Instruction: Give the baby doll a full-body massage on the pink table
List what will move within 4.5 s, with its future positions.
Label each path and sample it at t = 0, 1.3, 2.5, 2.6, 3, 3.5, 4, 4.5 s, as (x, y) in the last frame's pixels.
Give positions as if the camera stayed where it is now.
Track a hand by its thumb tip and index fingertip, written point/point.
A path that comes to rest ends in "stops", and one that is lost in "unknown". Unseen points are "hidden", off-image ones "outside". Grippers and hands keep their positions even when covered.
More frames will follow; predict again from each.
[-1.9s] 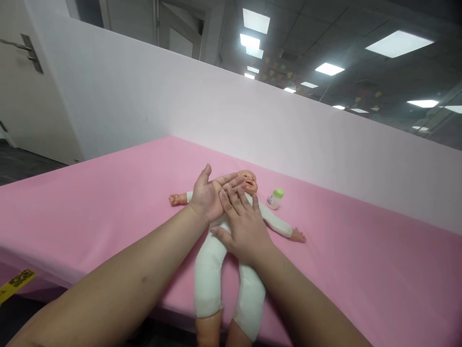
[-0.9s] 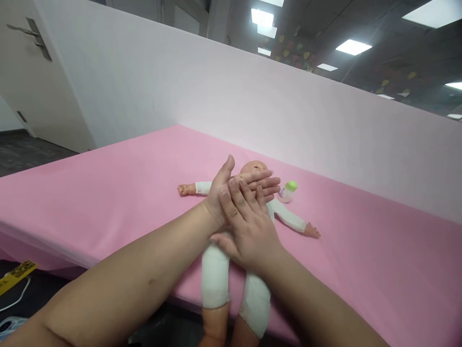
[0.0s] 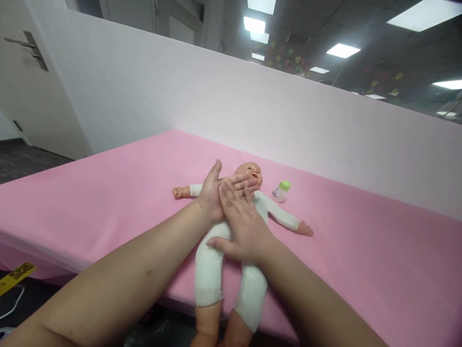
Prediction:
left hand: (220, 160)/(251, 173) (240, 174)/(246, 182) (235, 193)/(229, 182) (233, 193)/(229, 182) (241, 199)/(235, 191) (254, 228)/(254, 236) (251, 206)/(257, 195) (236, 191)/(240, 184)
right hand: (206, 240)/(220, 187) (224, 215)/(231, 187) (235, 256)/(228, 216) (237, 244)/(233, 208) (245, 222)/(248, 195) (260, 204)/(257, 193) (256, 211)/(255, 193) (248, 241)/(241, 232)

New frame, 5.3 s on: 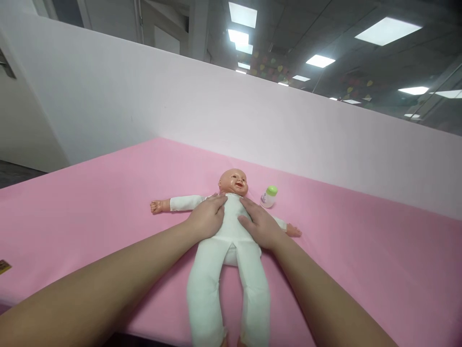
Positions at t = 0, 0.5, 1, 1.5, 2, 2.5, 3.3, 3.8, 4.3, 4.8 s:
left hand: (223, 206)/(229, 197) (240, 254)/(250, 256) (239, 224)/(243, 206) (224, 204)/(226, 194) (224, 205)/(226, 194) (226, 208)/(228, 199) (250, 241)/(256, 217) (230, 205)/(227, 194) (225, 202)/(225, 193) (221, 202)/(226, 194)
right hand: (239, 217)/(240, 199) (245, 211)/(242, 200) (243, 215)/(241, 202) (246, 217)/(244, 205) (230, 248)/(218, 232) (242, 214)/(241, 199) (243, 218)/(238, 199) (246, 217)/(244, 200) (226, 253)/(212, 247) (243, 210)/(241, 199)

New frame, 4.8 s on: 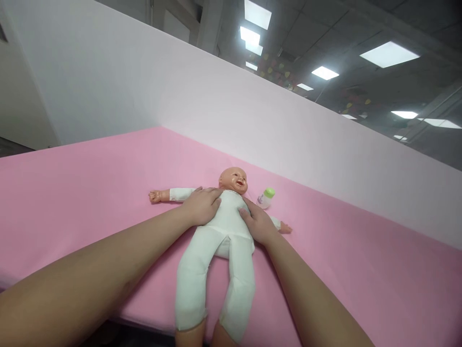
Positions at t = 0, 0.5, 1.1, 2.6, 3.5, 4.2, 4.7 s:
left hand: (220, 198)/(225, 191) (187, 198)/(184, 189) (189, 188)/(185, 174) (183, 174)/(182, 170) (180, 172)/(179, 172) (182, 176)/(180, 175) (179, 177)/(181, 173)
right hand: (241, 208)/(239, 197) (271, 230)/(267, 223) (277, 216)/(277, 215) (281, 212)/(276, 216) (282, 211)/(279, 221) (280, 218)/(283, 222) (282, 221)/(278, 213)

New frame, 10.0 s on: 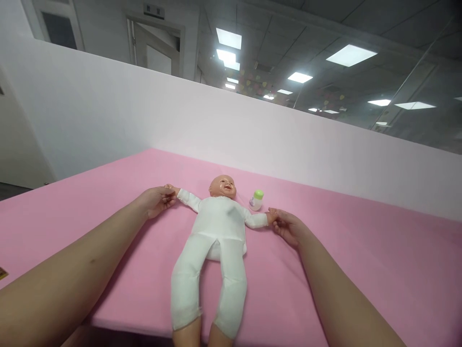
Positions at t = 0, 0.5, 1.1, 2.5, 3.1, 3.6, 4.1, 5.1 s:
left hand: (176, 191)/(175, 190) (186, 186)/(183, 190) (208, 220)/(218, 208) (200, 197)/(199, 194) (205, 214)/(214, 210) (187, 189)/(184, 190) unknown
right hand: (277, 213)/(273, 211) (270, 206)/(270, 207) (240, 226)/(228, 216) (261, 209)/(273, 196) (241, 224)/(233, 217) (268, 209)/(274, 205) (270, 213)/(279, 205) (247, 217)/(247, 204)

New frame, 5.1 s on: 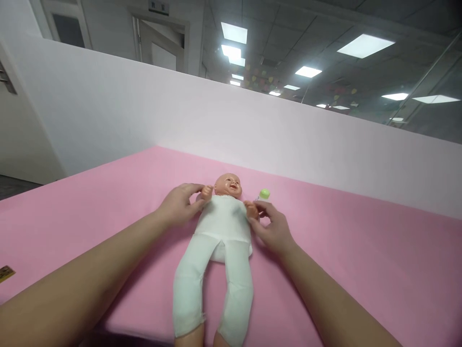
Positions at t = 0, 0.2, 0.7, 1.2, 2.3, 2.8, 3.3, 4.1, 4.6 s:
left hand: (207, 200)/(209, 193) (189, 186)/(187, 185) (184, 185)/(180, 187) unknown
right hand: (253, 218)/(253, 204) (275, 204)/(282, 194) (276, 218)/(279, 220) (264, 209)/(266, 201) (275, 208)/(283, 200) (275, 217)/(282, 211) (254, 217)/(253, 204) (266, 208)/(276, 192) (274, 216)/(279, 209)

